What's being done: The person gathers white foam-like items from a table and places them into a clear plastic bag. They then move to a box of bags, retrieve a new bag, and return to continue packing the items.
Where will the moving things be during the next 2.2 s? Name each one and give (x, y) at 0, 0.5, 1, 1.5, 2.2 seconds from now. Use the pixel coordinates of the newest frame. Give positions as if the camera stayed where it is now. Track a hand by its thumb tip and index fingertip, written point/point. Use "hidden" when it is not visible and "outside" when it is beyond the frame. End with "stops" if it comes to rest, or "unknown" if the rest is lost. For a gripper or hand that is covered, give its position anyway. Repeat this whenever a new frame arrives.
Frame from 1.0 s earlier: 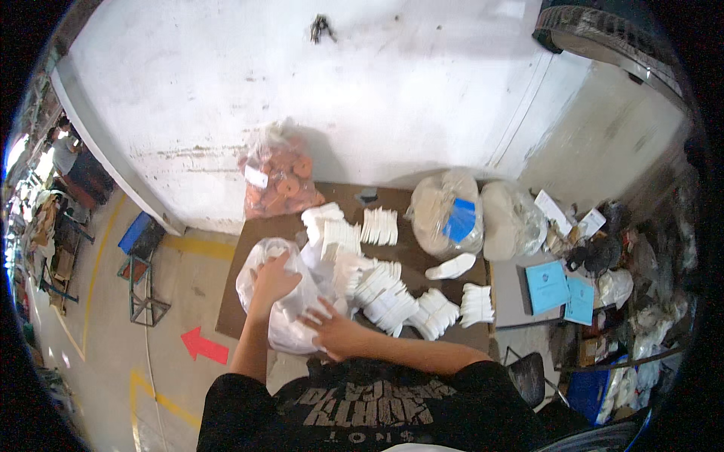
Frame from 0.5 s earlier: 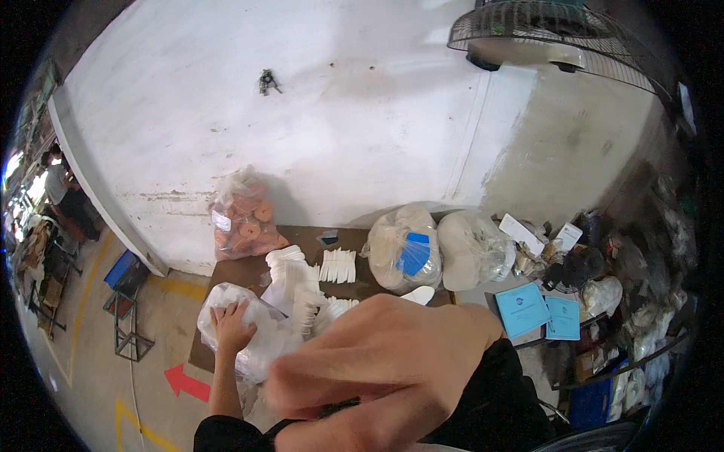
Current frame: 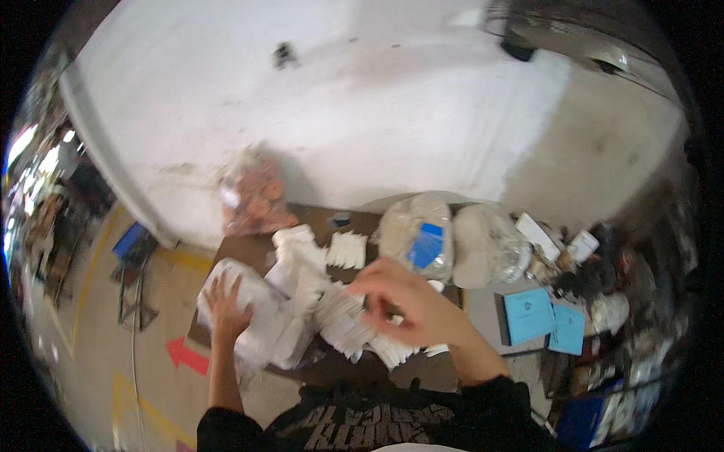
stack of white foam insoles: (393, 350) (393, 339) (415, 341) (385, 300) (294, 285)
left hand: (252, 309)/(241, 280) (263, 313)/(250, 279) (291, 328)/(268, 311) (308, 333)/(295, 314) (273, 334)/(274, 321)
right hand: (375, 321)/(361, 291) (387, 367)/(406, 322) (414, 348)/(422, 324) (419, 318)/(400, 291) (314, 306)/(320, 279)

